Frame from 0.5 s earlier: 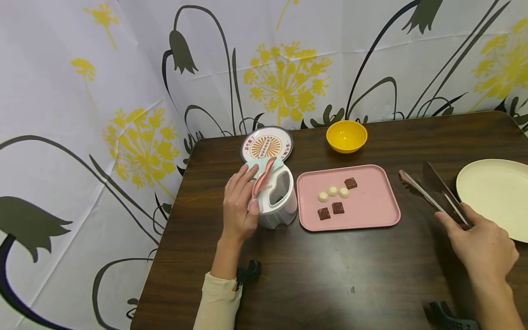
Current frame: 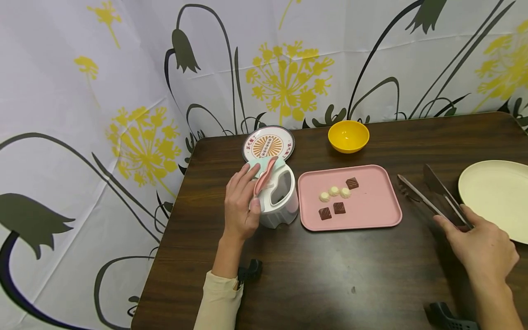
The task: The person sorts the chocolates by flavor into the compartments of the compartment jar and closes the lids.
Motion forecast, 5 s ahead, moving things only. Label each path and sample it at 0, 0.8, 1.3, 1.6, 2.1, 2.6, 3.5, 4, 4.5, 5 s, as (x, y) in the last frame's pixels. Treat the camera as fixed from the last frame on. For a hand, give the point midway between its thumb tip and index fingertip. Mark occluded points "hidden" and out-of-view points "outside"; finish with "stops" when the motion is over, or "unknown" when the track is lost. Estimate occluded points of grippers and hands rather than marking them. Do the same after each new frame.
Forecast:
right hand: (438, 210) (435, 211) (435, 213) (435, 213) (437, 213) (428, 200) (304, 183) (266, 175) (258, 180) (267, 179)

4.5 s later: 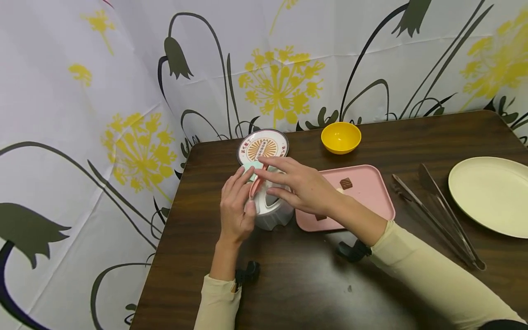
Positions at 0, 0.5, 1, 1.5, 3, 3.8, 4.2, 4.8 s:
left hand: (246, 191) (249, 192) (254, 193) (255, 195) (255, 194) (247, 202) (240, 207) (250, 207)
right hand: (252, 183) (261, 181) (272, 189) (274, 192) (263, 202) (268, 199) (268, 192) (269, 198)

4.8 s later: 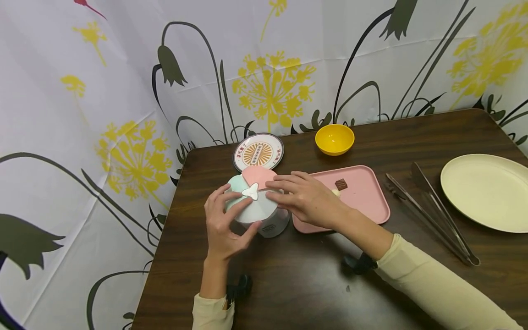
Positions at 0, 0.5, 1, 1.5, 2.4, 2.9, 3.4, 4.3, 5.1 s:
left hand: (245, 210) (247, 206) (250, 203) (250, 201) (237, 195) stops
right hand: (264, 201) (268, 194) (272, 191) (270, 189) (265, 180) (265, 177) (268, 180) (383, 190) (415, 206)

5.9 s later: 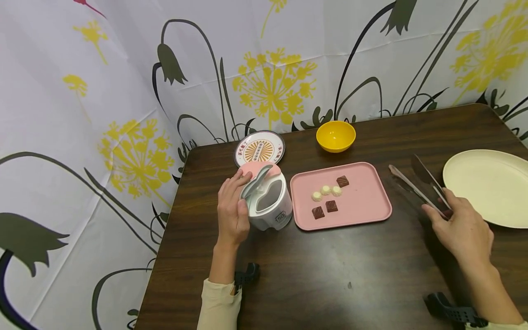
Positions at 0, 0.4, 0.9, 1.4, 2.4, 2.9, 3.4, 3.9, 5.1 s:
metal tongs: (433, 196) (425, 194) (393, 190) (375, 190) (376, 192) (379, 187) (358, 184) (320, 194) (317, 197)
square brown chocolate: (342, 182) (342, 182) (342, 182) (342, 182) (343, 180) (345, 172) (321, 168) (281, 182) hidden
right hand: (419, 196) (410, 194) (383, 192) (364, 193) (363, 192) (366, 188) (350, 187) (315, 198) (310, 199)

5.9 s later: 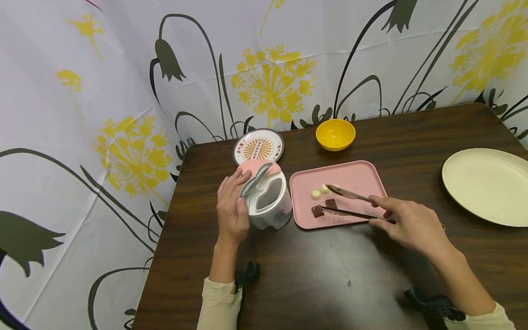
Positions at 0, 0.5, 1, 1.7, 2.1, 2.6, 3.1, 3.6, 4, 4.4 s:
metal tongs: (367, 208) (364, 208) (363, 208) (363, 198) (339, 195) (312, 196) (310, 199) (333, 195) (348, 210) (348, 213)
square brown chocolate: (331, 204) (331, 204) (331, 202) (329, 187) (301, 183) (274, 186) hidden hidden hidden hidden
right hand: (357, 209) (355, 210) (355, 208) (355, 200) (334, 198) (307, 198) (303, 200) (324, 196) (337, 209) (336, 215)

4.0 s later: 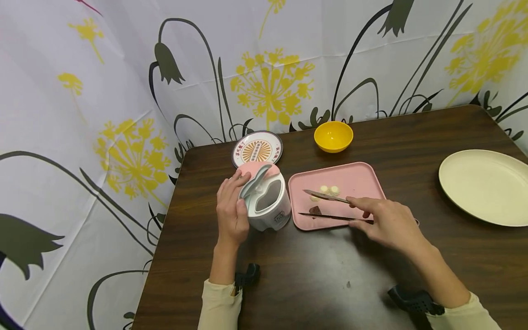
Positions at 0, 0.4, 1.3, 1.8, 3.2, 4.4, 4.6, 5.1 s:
metal tongs: (346, 211) (346, 214) (347, 213) (353, 204) (311, 199) stops
square brown chocolate: (315, 212) (315, 212) (316, 210) (318, 197) (270, 192) (270, 195) (270, 195) hidden
right hand: (336, 210) (335, 215) (338, 214) (344, 205) (302, 201) (301, 200) (301, 199) (305, 198)

